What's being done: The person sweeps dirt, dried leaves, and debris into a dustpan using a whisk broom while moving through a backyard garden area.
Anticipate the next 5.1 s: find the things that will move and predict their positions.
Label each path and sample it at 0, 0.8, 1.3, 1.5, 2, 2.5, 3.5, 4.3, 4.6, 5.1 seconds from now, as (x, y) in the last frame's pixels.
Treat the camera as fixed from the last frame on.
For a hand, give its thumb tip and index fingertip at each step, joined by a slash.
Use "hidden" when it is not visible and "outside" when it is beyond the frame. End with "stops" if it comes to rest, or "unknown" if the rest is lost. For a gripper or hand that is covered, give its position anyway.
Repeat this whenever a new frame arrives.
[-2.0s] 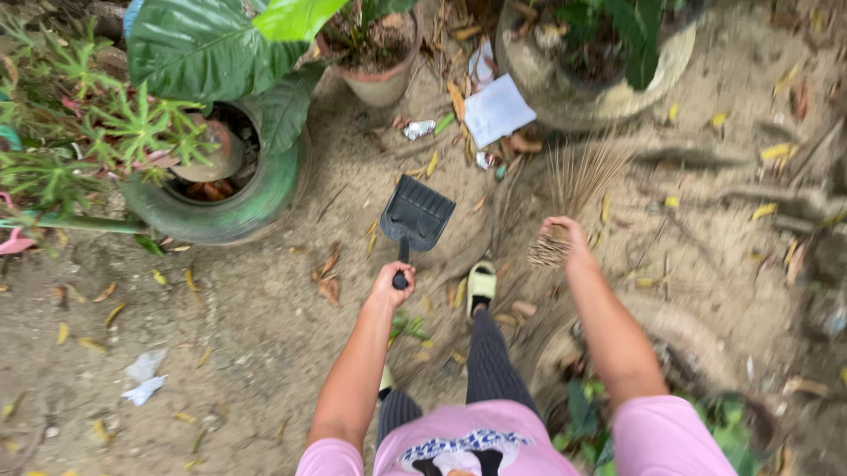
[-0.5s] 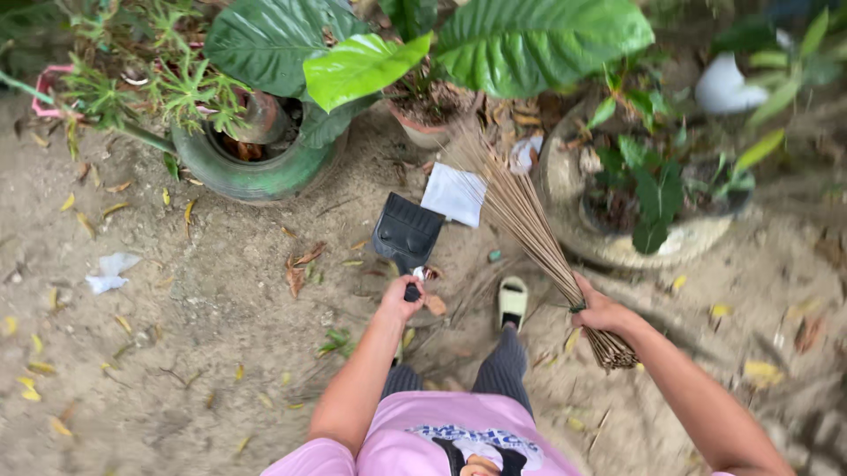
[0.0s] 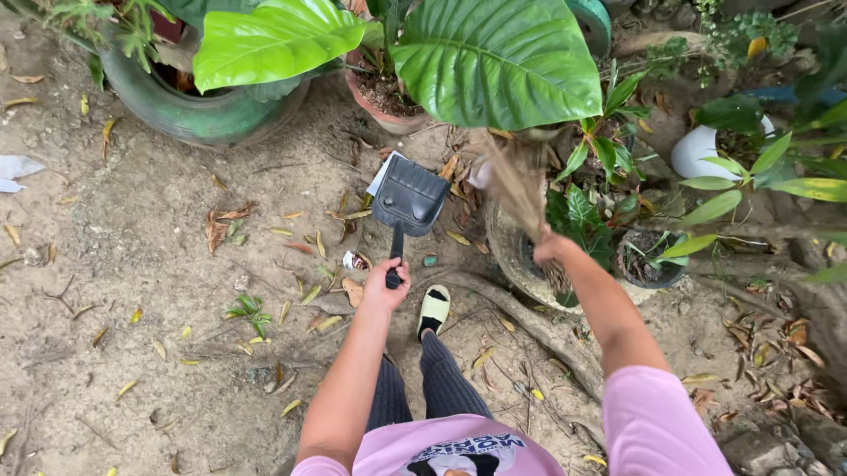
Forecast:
black plastic dustpan: (409, 201) (409, 180) (410, 211) (406, 216) (502, 155) (488, 59) outside outside outside outside
stick whisk broom: (521, 205) (559, 230) (549, 241) (535, 262) (620, 170) (625, 58) outside (596, 42) (605, 35) (578, 37)
crumpled white wrapper: (482, 172) (357, 230) stops
left hand: (396, 259)/(399, 260) (399, 246)/(402, 248) (413, 250)/(414, 250) (399, 251)/(401, 253) (466, 189)/(468, 198) (498, 40)/(494, 46) outside outside outside outside
right hand: (537, 262)/(542, 219) (587, 292)/(591, 260) (557, 293)/(556, 270) (560, 316)/(563, 282) (620, 257)/(628, 207) (640, 144)/(641, 99) (592, 62)/(585, 29) (602, 83)/(597, 77) (653, 72)/(634, 42) (643, 65)/(610, 44)

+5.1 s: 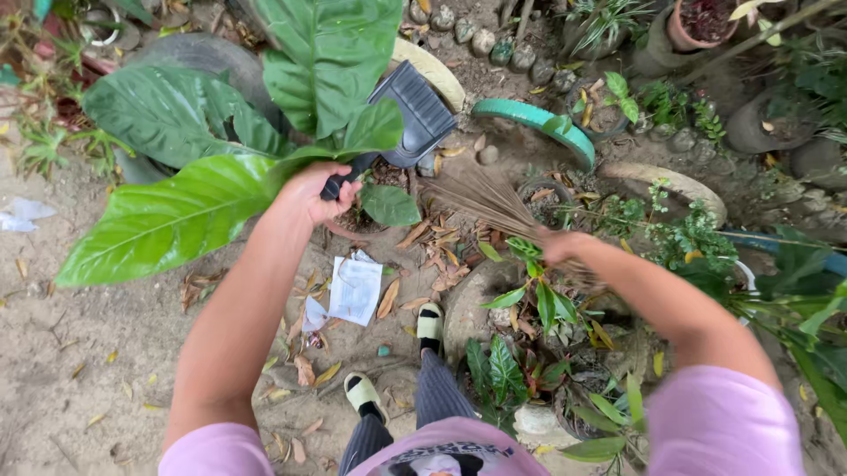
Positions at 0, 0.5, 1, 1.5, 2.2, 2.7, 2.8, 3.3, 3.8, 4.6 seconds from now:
black plastic dustpan: (412, 119) (387, 135) (418, 148) (424, 176) (411, 159) (427, 169) (416, 163) (383, 149) (383, 147) (390, 155)
stick whisk broom: (506, 216) (459, 196) (507, 257) (484, 308) (463, 292) (472, 307) (476, 311) (500, 281) (466, 266) (506, 294)
left hand: (346, 167)/(351, 177) (353, 176)/(349, 176) (344, 179)/(365, 184) (348, 198)/(366, 202) (350, 208)/(362, 210) (351, 210)/(371, 212) (341, 210)/(363, 211) (342, 197)/(345, 198) (340, 208)/(349, 210) (345, 214)/(349, 214)
right hand: (560, 262)/(539, 225) (484, 235)/(489, 220) (506, 313)/(515, 292) (467, 341)/(475, 333) (471, 337)/(468, 346) (469, 353)/(461, 348) (487, 367)/(483, 348) (512, 330)/(518, 299) (489, 309)/(492, 287) (529, 344)/(527, 300)

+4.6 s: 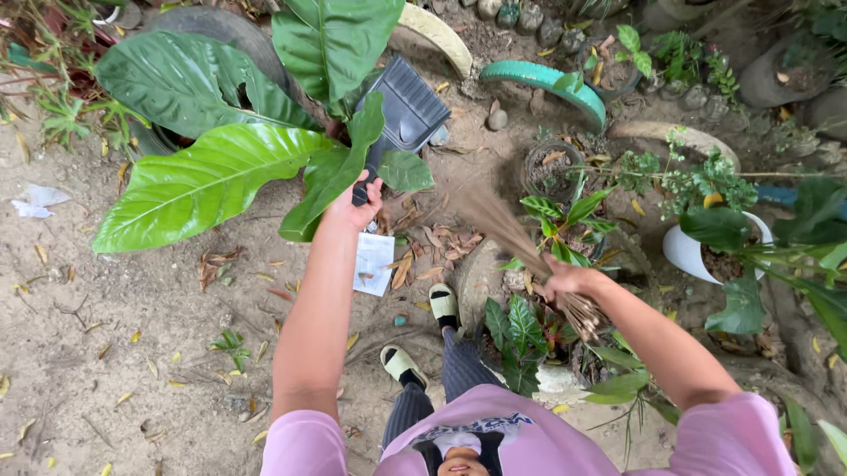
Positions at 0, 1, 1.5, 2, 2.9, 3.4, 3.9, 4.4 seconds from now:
black plastic dustpan: (405, 111) (409, 149) (345, 292) (328, 317) (324, 307) (333, 318) (338, 334) (315, 325)
stick whisk broom: (523, 249) (461, 254) (432, 341) (421, 364) (425, 335) (435, 277) (455, 339) (425, 380)
left hand: (362, 172)/(366, 174) (351, 200)/(369, 201) (319, 339)/(323, 335) (314, 387)/(316, 385) (338, 358)/(341, 358) (350, 362)/(351, 361) (349, 361)/(352, 360) (318, 373)/(324, 372)
right hand: (547, 294)/(543, 255) (489, 307)/(483, 267) (421, 374)/(430, 363) (418, 394)/(418, 398) (458, 388)/(455, 341) (448, 316)/(445, 283) (474, 399)/(476, 350) (425, 433)/(436, 397)

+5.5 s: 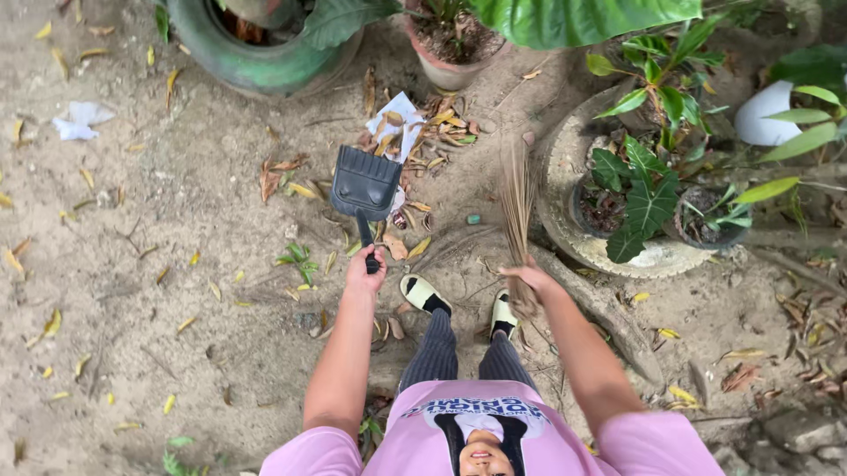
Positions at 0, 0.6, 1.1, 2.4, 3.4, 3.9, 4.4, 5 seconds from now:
black plastic dustpan: (364, 186) (326, 203) (353, 176) (357, 169) (310, 188) (292, 229) (303, 275) (353, 281)
stick whisk broom: (519, 227) (509, 198) (493, 163) (465, 168) (377, 120) (411, 155) (442, 161) (471, 231)
left hand: (372, 241)/(375, 242) (356, 244)/(360, 246) (383, 214)/(384, 214) (400, 190)/(402, 190) (353, 232)/(358, 228) (341, 260)/(344, 259) (375, 307)/(378, 305) (392, 319)/(397, 315)
right hand: (498, 276)/(502, 265) (498, 238)/(505, 216) (552, 206)/(535, 171) (541, 200)/(511, 168) (396, 160)/(392, 146) (434, 209)/(430, 196) (474, 195)/(472, 197) (485, 265)/(481, 247)

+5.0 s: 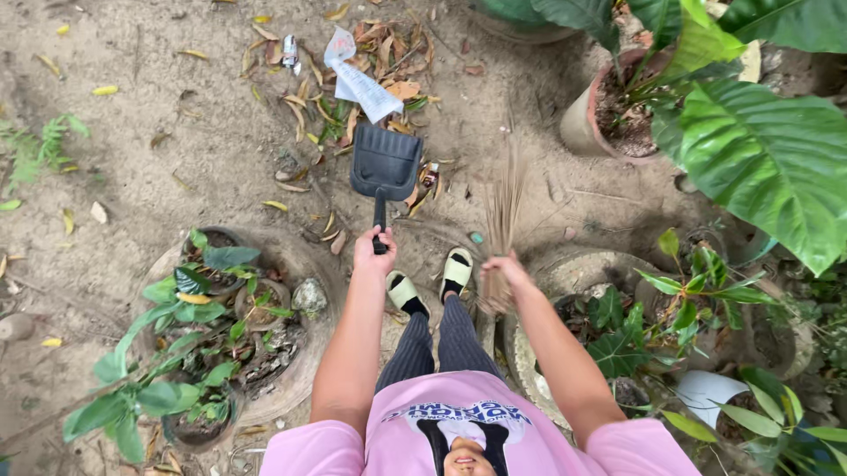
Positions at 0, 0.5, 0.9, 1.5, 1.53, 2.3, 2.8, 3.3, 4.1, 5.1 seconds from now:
black plastic dustpan: (385, 165) (292, 181) (298, 191) (313, 121) (312, 116) (313, 52) outside outside outside outside
stick whisk broom: (502, 231) (419, 191) (387, 175) (400, 107) (401, 104) (377, 38) (408, 21) outside outside outside
white paper sheet: (367, 91) (367, 91) (367, 91) (367, 91) (367, 91) outside (309, 9) stops
small red and white wrapper: (429, 173) (387, 147) hidden hidden hidden hidden hidden hidden hidden hidden
left hand: (378, 222)/(384, 225) (320, 243)/(324, 243) (313, 251)/(322, 251) (330, 194)/(339, 195) (330, 193)/(339, 194) (320, 114)/(328, 119) (311, 51)/(319, 56) outside outside outside
right hand: (484, 262)/(492, 250) (439, 215)/(429, 218) (399, 176)/(389, 183) (407, 130)/(404, 136) (415, 130)/(411, 137) (405, 88)/(407, 77) (416, 68)/(415, 74) outside outside outside

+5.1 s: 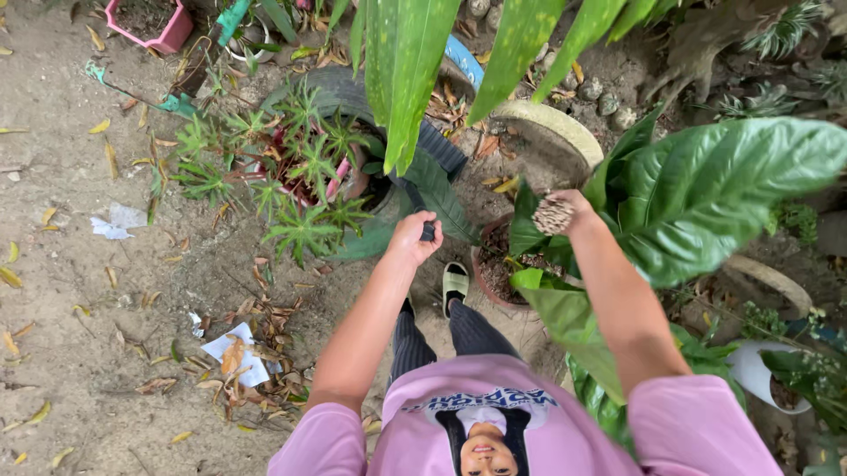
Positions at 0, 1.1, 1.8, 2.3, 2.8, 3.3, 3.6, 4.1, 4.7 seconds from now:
black plastic dustpan: (434, 159) (415, 175) (407, 158) (410, 195) (431, 253) (365, 283) (345, 297) (336, 347) (289, 383)
stick whisk broom: (553, 214) (564, 155) (570, 140) (523, 148) (532, 245) (498, 231) (447, 318) (442, 338) (371, 416)
left hand: (431, 215)/(429, 218) (422, 232)/(421, 233) (422, 211)/(424, 213) (435, 213)/(432, 215) (428, 234)/(428, 235) (383, 307)/(383, 308) (365, 349)/(367, 349) (355, 401)/(356, 401) (289, 415)/(293, 412)
right hand: (548, 193)/(541, 198) (583, 163)/(559, 148) (583, 160)/(559, 130) (540, 167)/(540, 169) (512, 240)/(518, 244) (479, 273)/(482, 275) (449, 329)/(455, 337) (432, 368)/(436, 362) (380, 473)/(388, 420)

